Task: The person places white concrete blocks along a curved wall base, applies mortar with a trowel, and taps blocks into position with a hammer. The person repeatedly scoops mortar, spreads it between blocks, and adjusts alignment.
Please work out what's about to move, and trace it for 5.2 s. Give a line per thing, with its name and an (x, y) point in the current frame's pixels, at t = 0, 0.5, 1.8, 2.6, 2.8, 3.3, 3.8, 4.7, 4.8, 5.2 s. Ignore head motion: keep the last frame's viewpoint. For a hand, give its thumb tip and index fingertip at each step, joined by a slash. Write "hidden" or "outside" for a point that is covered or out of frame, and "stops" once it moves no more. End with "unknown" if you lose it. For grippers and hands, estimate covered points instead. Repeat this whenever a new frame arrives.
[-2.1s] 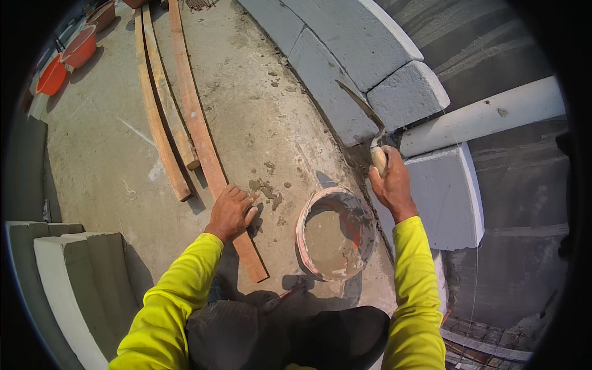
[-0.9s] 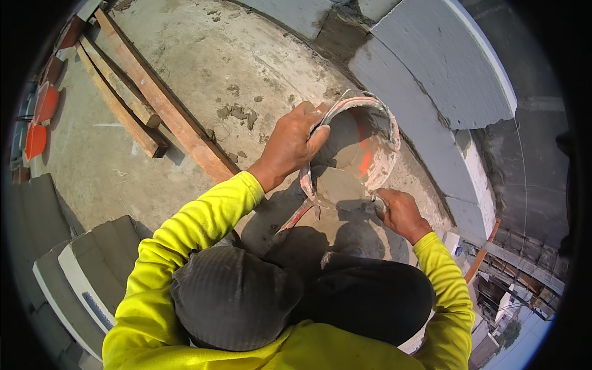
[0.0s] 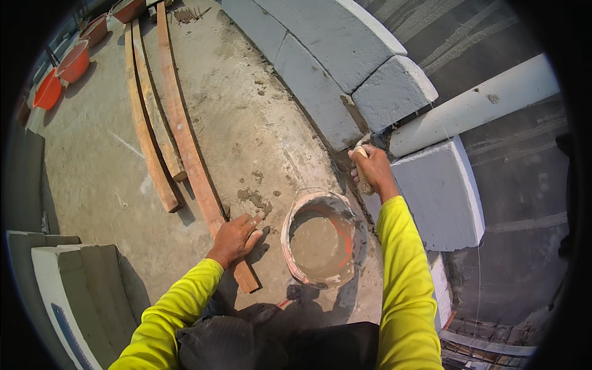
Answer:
wooden-handled mortar trowel: (361, 129) (371, 135) (335, 269) (378, 141) (383, 142) (380, 150) (387, 133) (377, 185) (360, 238) (334, 257)
orange mortar bucket: (320, 240) (320, 240) (339, 249) (324, 240) stops
left hand: (258, 234)/(260, 214) (261, 235)/(262, 216) (313, 248)/(310, 221) (249, 226)/(250, 211) (252, 226)/(252, 212) (252, 226)/(253, 212) (254, 227)/(254, 213) (254, 225)/(254, 211) (254, 221)/(253, 207) (291, 224)/(290, 218)
right hand: (350, 154)/(352, 157) (359, 157)/(361, 160) (355, 283)/(354, 268) (371, 165)/(371, 162) (368, 171)/(373, 164) (374, 177)/(378, 172) (378, 162)/(383, 156) (392, 226)/(395, 206) (394, 256)/(391, 242) (366, 256)/(358, 251)

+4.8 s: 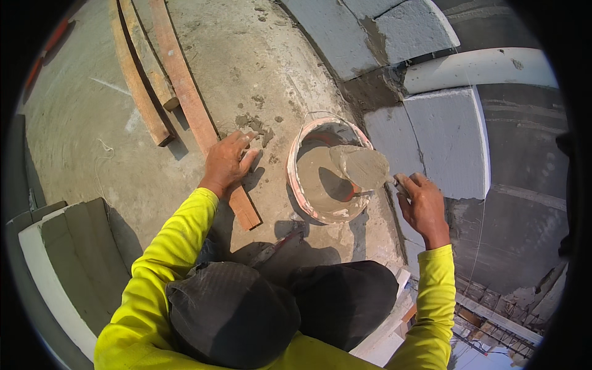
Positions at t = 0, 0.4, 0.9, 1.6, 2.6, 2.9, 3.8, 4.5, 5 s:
wooden-handled mortar trowel: (370, 171) (339, 190) (350, 195) (406, 46) (434, 29) (422, 35) (393, 47) (411, 50) (385, 64)
left hand: (255, 149)/(253, 134) (297, 151)/(295, 145) (301, 159)/(299, 148) (243, 152)/(246, 140) stops
right hand: (404, 194)/(402, 179) (373, 192)/(365, 186) (357, 220)/(360, 206) (405, 65)/(401, 64) (421, 56)/(427, 53) (414, 60)/(417, 59) (385, 72)/(383, 74) (397, 87)/(413, 74) (390, 109)/(400, 89)

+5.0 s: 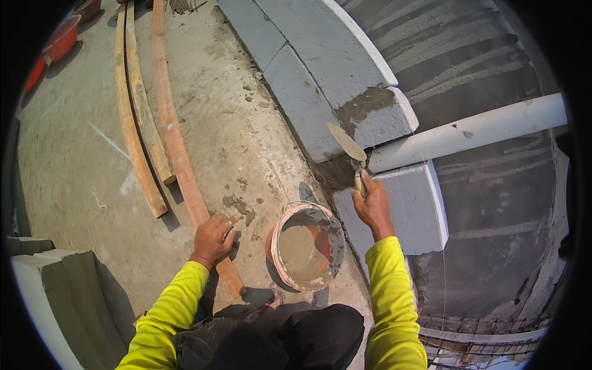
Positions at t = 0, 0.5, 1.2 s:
wooden-handled mortar trowel: (353, 151) (361, 134) (389, 115)
right hand: (357, 191)/(365, 172) (344, 166)/(359, 152) (378, 151)/(392, 136)

